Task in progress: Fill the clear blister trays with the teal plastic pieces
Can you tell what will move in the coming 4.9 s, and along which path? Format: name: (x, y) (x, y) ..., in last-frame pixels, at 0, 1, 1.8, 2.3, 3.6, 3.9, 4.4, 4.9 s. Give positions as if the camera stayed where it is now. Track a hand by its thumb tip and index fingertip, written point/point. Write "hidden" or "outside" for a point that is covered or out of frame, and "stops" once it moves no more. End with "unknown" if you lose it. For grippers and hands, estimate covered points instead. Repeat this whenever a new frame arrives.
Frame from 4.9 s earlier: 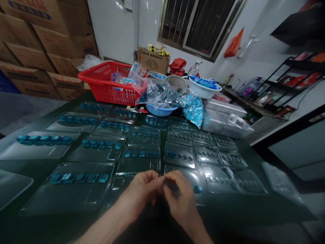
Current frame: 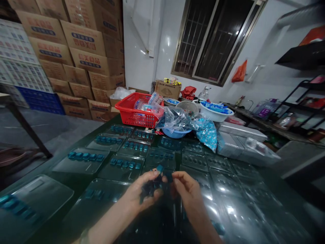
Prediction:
handful of teal plastic pieces: (153, 184) (155, 192) (157, 200) (158, 194) (163, 193) (161, 192) (157, 188) (153, 184)
teal plastic piece: hidden (172, 183) (168, 186) (170, 187) (172, 177) (168, 177) (164, 174) (162, 169)
left hand: (159, 173)/(160, 175) (163, 180)/(163, 181) (167, 188)/(168, 187) (170, 189)/(170, 187) (167, 177)/(164, 177) (165, 177)/(161, 176) unknown
right hand: (176, 178)/(172, 177) (177, 188)/(174, 183) (176, 193)/(174, 188) (176, 185)/(175, 190) (174, 182)/(177, 179) (171, 181)/(171, 176) (167, 176)/(166, 175) (166, 173)/(163, 166)

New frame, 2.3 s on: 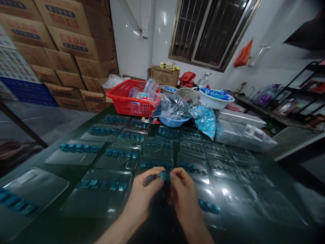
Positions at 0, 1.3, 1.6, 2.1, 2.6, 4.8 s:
handful of teal plastic pieces: (153, 183) (158, 182) (156, 181) (152, 176) (149, 173) hidden
teal plastic piece: (166, 176) (168, 166) (164, 166) (160, 163) (158, 158) (182, 132)
left hand: (165, 178)/(165, 176) (162, 166)/(160, 166) (160, 166)/(157, 165) unknown
right hand: (172, 174)/(170, 178) (170, 170)/(174, 167) (168, 169)/(167, 165) (163, 165)/(162, 164) (162, 162)/(158, 155) (182, 132)/(184, 131)

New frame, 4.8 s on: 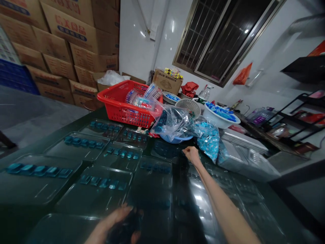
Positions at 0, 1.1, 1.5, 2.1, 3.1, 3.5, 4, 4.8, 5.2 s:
handful of teal plastic pieces: hidden hidden hidden (126, 237) outside outside outside outside outside
teal plastic piece: hidden hidden hidden hidden (163, 223) (162, 222) (194, 160) (188, 151) hidden
right hand: (184, 150)/(185, 150) (188, 150)/(189, 149) (185, 152)/(185, 149) (183, 153)/(183, 150) (167, 226)/(161, 217) (167, 232)/(161, 221) (194, 162)/(193, 160) (188, 152)/(189, 150) (172, 191)/(170, 182)

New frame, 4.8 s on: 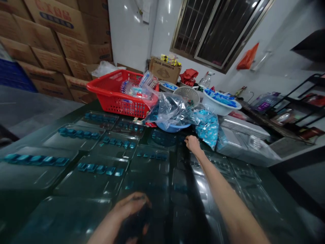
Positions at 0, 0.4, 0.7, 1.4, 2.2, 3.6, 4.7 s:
handful of teal plastic pieces: (134, 222) (132, 228) (133, 232) outside outside outside outside
teal plastic piece: hidden hidden hidden (156, 212) (159, 222) (164, 243) (199, 153)
left hand: (146, 195)/(148, 200) (139, 200)/(145, 199) (142, 204)/(144, 198) (154, 221)/(153, 216) (155, 227)/(154, 222) outside (164, 230)/(160, 233)
right hand: (186, 140)/(187, 138) (165, 175)/(164, 167) (154, 220)/(152, 214) (160, 223)/(156, 214) (167, 230)/(161, 239) outside/(163, 238) (199, 157)/(199, 154)

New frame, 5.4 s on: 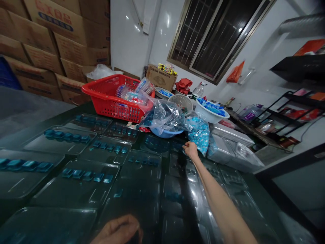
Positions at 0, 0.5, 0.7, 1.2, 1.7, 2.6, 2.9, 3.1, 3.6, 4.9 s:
teal plastic piece: (184, 152) (181, 148) (178, 147) hidden hidden hidden hidden hidden hidden hidden
teal plastic piece: hidden hidden hidden hidden hidden (144, 236) (143, 240) (145, 243) outside (188, 147)

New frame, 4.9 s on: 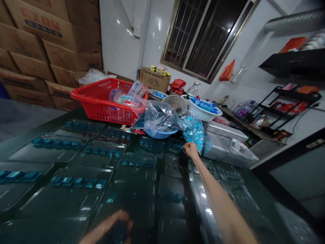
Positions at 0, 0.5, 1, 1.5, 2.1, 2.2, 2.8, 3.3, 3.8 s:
right hand: (184, 144)/(184, 143) (183, 146)/(184, 145) (184, 145)/(185, 144) (157, 182)/(156, 174) outside (125, 241)/(123, 241) outside/(131, 230) outside/(134, 231) outside/(134, 241)

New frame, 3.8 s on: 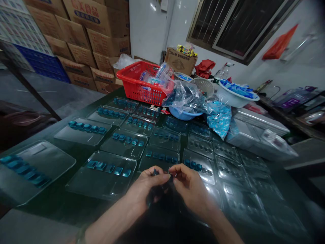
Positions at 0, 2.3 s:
handful of teal plastic pieces: (156, 190) (151, 177)
teal plastic piece: (172, 176) (204, 128)
left hand: (167, 176)/(162, 178) (152, 156)/(162, 162)

